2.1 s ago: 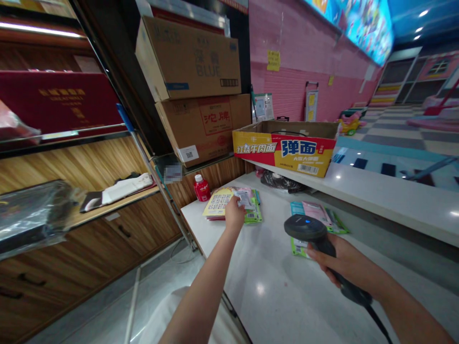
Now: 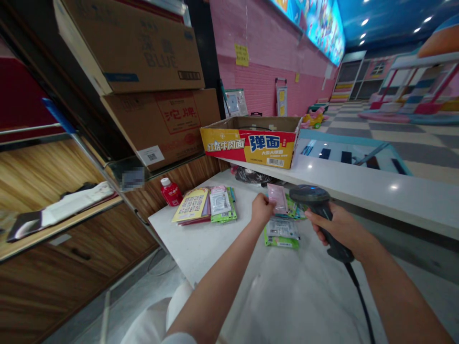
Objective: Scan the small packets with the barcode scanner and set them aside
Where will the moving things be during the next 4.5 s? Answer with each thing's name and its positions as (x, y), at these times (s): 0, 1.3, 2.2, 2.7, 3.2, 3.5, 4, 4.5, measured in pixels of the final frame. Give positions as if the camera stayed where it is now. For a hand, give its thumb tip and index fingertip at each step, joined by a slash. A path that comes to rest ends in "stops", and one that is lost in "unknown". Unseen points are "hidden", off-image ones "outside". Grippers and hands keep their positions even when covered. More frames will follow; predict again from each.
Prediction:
black barcode scanner: (321, 208) (276, 238) (276, 235) (278, 227) (310, 221) (320, 219) (325, 220) (302, 228)
pink packet: (277, 199) (229, 216) (200, 199) stops
green packet: (293, 204) (293, 204) (293, 204) (293, 204) (293, 204) (293, 204) (286, 200) (249, 205)
left hand: (275, 203)/(269, 203) (230, 224)/(227, 223) (191, 201)/(191, 198) (200, 209)/(196, 205) (236, 213)/(239, 208) (263, 218)/(265, 216) (284, 206)/(275, 201) (250, 215)/(246, 212)
right hand: (302, 213)/(310, 216) (263, 246)/(270, 245) (260, 243)/(266, 242) (260, 234)/(267, 234) (294, 222)/(302, 229) (302, 222)/(313, 228) (307, 218)/(315, 223) (287, 229)/(292, 232)

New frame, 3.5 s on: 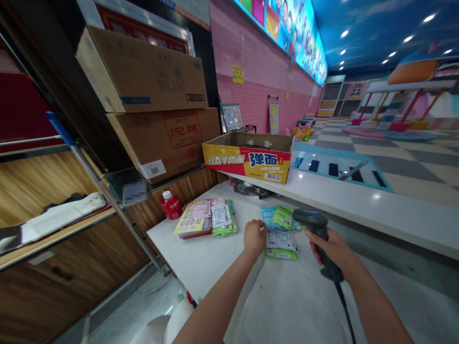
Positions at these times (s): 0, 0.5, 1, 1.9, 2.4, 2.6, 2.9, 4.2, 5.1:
black barcode scanner: (318, 231) (322, 232) (302, 239) (282, 276) (286, 260) (288, 254) (297, 253) (315, 254) (285, 267)
green packet: (283, 217) (285, 213) (252, 218) (245, 227) (225, 217) (198, 213) (196, 217) (199, 220) (199, 220)
blue packet: (269, 216) (269, 216) (269, 216) (269, 216) (269, 216) (269, 216) (269, 216) (265, 216) (242, 226)
left hand: (264, 230)/(266, 228) (283, 218)/(275, 213) (254, 227)/(248, 224) (243, 238)/(242, 235) (221, 227)/(220, 227) (194, 219)/(194, 217) (190, 222)/(189, 221) (263, 222)/(258, 220) (238, 235)/(235, 235)
right hand: (302, 233)/(312, 239) (306, 231)/(313, 234) (289, 240)/(293, 243) (265, 274)/(276, 280) (269, 260)/(277, 272) (272, 257)/(281, 275) (279, 255)/(288, 271) (299, 251)/(305, 258) (270, 268)/(275, 273)

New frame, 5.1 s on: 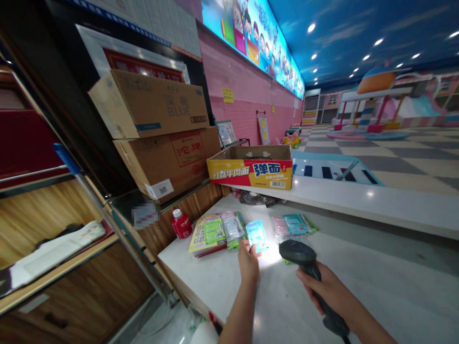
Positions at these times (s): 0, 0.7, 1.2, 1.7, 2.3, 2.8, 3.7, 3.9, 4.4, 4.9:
black barcode scanner: (308, 267) (311, 267) (312, 263) (312, 259) (333, 251) (334, 251) (309, 266) (302, 272) (303, 273) (305, 270)
blue packet: (256, 235) (233, 223) (208, 224) (209, 223) stops
silver packet: (289, 247) (289, 247) (289, 247) (289, 247) (289, 247) (291, 243) (259, 237) (257, 239) (257, 240) (221, 228)
left hand: (254, 244)/(251, 245) (233, 230)/(229, 232) (202, 228)/(201, 229) (203, 225)/(201, 223) (282, 245)/(282, 243) (292, 250)/(281, 242) (257, 242)/(250, 243) (252, 245)/(249, 244) (251, 246)/(248, 244) (217, 239)/(213, 240)
right hand: (294, 270)/(300, 275) (297, 270)/(307, 287) unknown

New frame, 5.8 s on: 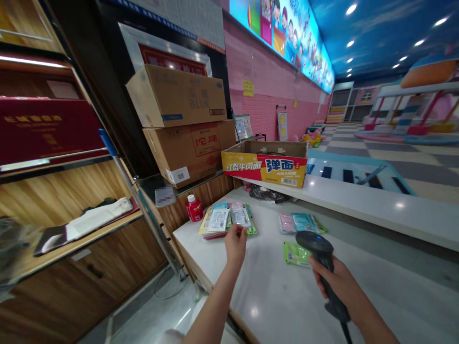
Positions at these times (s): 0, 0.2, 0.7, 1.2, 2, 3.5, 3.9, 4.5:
black barcode scanner: (323, 257) (337, 253) (335, 253) (304, 264) (308, 263) hidden (309, 259) (328, 252)
green packet: (296, 254) (296, 254) (303, 241) (260, 225) (257, 226) (216, 210) (213, 211) (218, 209)
left hand: (247, 228)/(246, 232) (282, 247)/(282, 245) (289, 252)/(280, 241) (256, 236)/(250, 238) (255, 236)/(249, 238) (213, 219)/(222, 213) (228, 213)/(234, 209) (285, 226)/(277, 220)
right hand: (307, 257)/(315, 267) (319, 250)/(326, 258) (318, 249)/(325, 257) (291, 267)/(294, 271) (294, 265)/(299, 270) unknown

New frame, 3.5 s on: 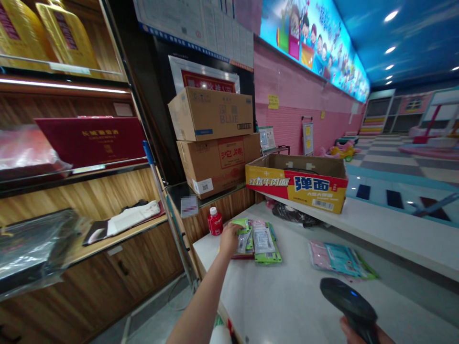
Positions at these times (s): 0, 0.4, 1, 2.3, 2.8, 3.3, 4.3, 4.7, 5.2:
black barcode scanner: hidden (358, 313) (388, 309) (352, 319) (357, 316) (355, 317) (356, 307) (387, 290) (409, 291)
pink packet: (320, 255) (320, 255) (320, 248) (283, 251) (268, 227) (265, 226) (261, 225) stops
left hand: (234, 234)/(244, 228) (251, 231)/(258, 227) (318, 256)/(307, 246) (278, 262)/(279, 261) (267, 226)/(267, 231) unknown

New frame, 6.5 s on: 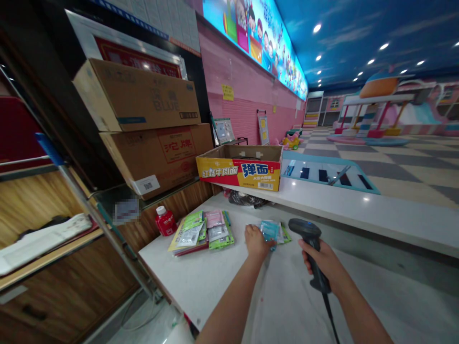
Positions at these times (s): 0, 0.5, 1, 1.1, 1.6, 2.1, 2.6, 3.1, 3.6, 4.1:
black barcode scanner: (311, 242) (300, 252) (287, 294) (286, 294) (287, 272) (289, 245) (291, 243) (291, 243) (296, 242) (296, 240)
blue packet: (269, 231) (252, 236) (243, 242) (243, 243) (240, 243) (217, 226) (213, 223) stops
left hand: (273, 242)/(258, 230) (253, 242)/(244, 242) (242, 253)/(238, 250) (241, 253)/(238, 250) (239, 253)/(235, 250) (218, 231)/(213, 229) (210, 223)/(208, 222) (225, 241)/(228, 226) (245, 243)/(247, 239) (253, 238)/(250, 234)
right hand: (296, 240)/(304, 247) (284, 254)/(291, 258) (271, 297)/(278, 300) (269, 298)/(276, 300) (271, 274)/(278, 280) (273, 246)/(281, 255) (273, 246)/(282, 251) (275, 244)/(282, 251) (281, 243)/(291, 249) (282, 243)/(290, 248)

